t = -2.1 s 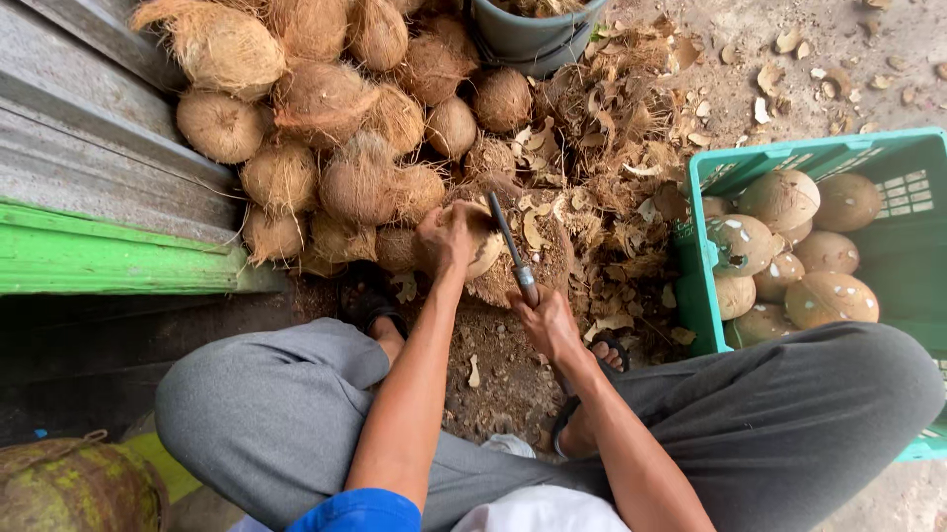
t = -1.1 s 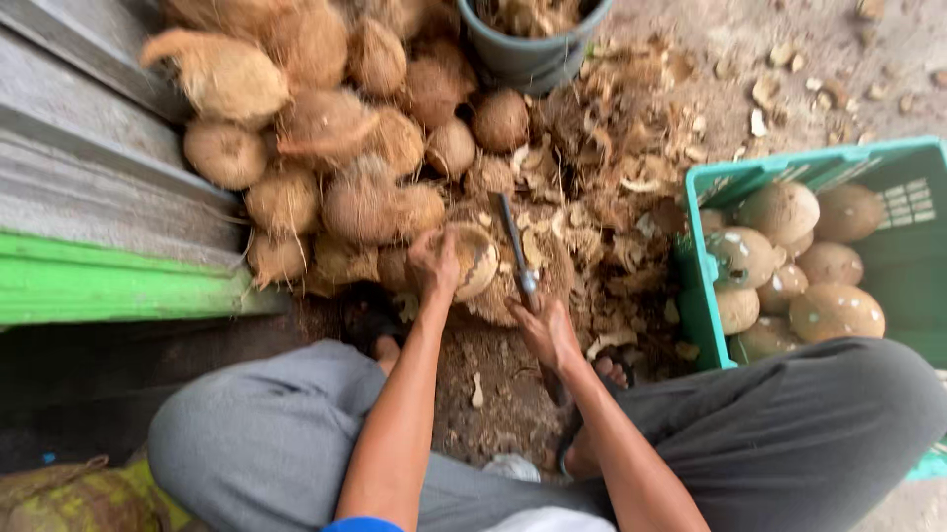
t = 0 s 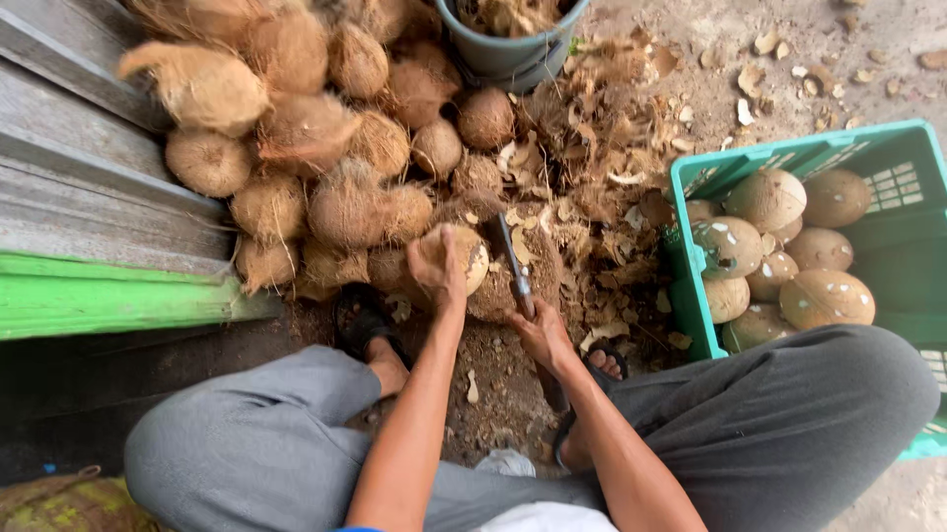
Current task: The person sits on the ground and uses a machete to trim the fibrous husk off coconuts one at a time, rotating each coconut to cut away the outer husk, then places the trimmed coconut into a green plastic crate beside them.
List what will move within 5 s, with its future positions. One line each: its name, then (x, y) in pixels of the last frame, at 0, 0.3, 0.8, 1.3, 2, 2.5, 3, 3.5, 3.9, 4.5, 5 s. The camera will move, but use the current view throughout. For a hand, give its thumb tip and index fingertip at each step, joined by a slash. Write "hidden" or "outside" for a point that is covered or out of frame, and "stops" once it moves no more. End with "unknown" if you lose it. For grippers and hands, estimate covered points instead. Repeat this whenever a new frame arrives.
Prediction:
machete with wooden handle: (521, 285) (542, 268) (519, 281) (504, 284) (505, 291) (514, 284) (517, 286) (514, 279) (515, 282) (535, 269) (540, 269)
right hand: (508, 308)/(520, 318) (515, 296)/(518, 302) (497, 292)/(511, 317) (492, 305)/(504, 324) (496, 320)/(498, 322) (497, 310)/(513, 325) (509, 304)/(521, 321) (505, 308)/(510, 317) (505, 303)/(516, 324) (518, 293)/(530, 310) (516, 298)/(517, 310)

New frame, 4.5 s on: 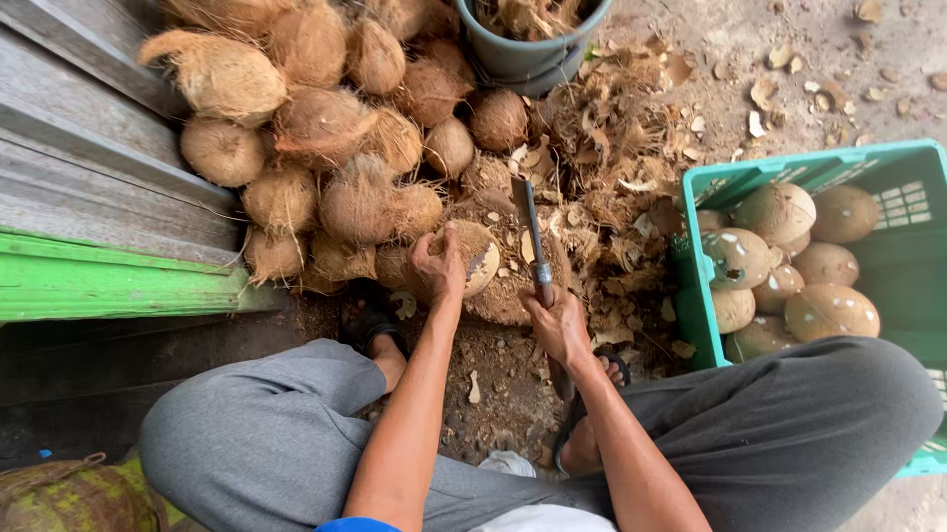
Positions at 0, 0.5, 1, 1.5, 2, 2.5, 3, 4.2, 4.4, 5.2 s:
partly shelled coconut: (463, 259) (459, 255) (460, 260) (461, 259) (456, 258) (456, 254) (455, 260) (440, 258) (444, 261) (449, 255)
machete with wooden handle: (542, 272) (547, 272) (529, 290) (541, 290) (513, 286) (525, 275) (523, 285) (508, 293) (499, 299) (515, 291)
left hand: (449, 227)/(436, 241) (446, 227)/(433, 239) (450, 228)/(442, 244) (457, 222)/(441, 227) (452, 221)/(446, 240) (453, 221)/(449, 242) (448, 227)/(442, 240) (431, 225)/(424, 232) (438, 230)/(428, 227) (446, 237)/(422, 224)
right hand: (523, 295)/(535, 313) (522, 300)/(522, 312) (515, 321)/(530, 339) (513, 300)/(523, 326) (495, 311)/(513, 333) (506, 306)/(516, 325) (505, 309)/(509, 319) (503, 323)/(503, 333) (493, 327)/(499, 337) (504, 311)/(515, 320)

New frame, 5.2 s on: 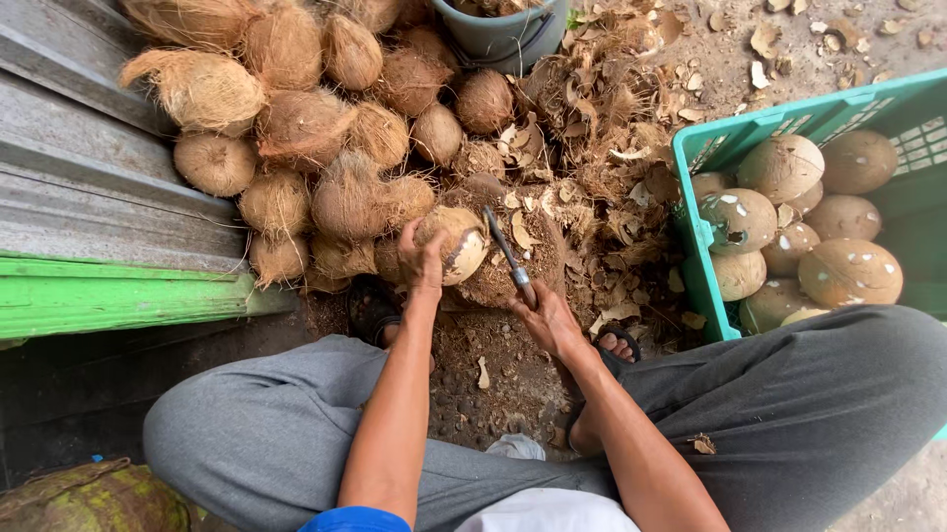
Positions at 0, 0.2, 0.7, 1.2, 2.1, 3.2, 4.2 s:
machete with wooden handle: (519, 275) (524, 273) (523, 275) (525, 271) (537, 266) (521, 282) (535, 272)
left hand: (445, 228)/(422, 217) (441, 214)/(426, 220) (456, 220)/(436, 222) (454, 220)/(434, 221) (451, 212)/(439, 214) (447, 225)/(433, 222) (444, 209)/(444, 216)

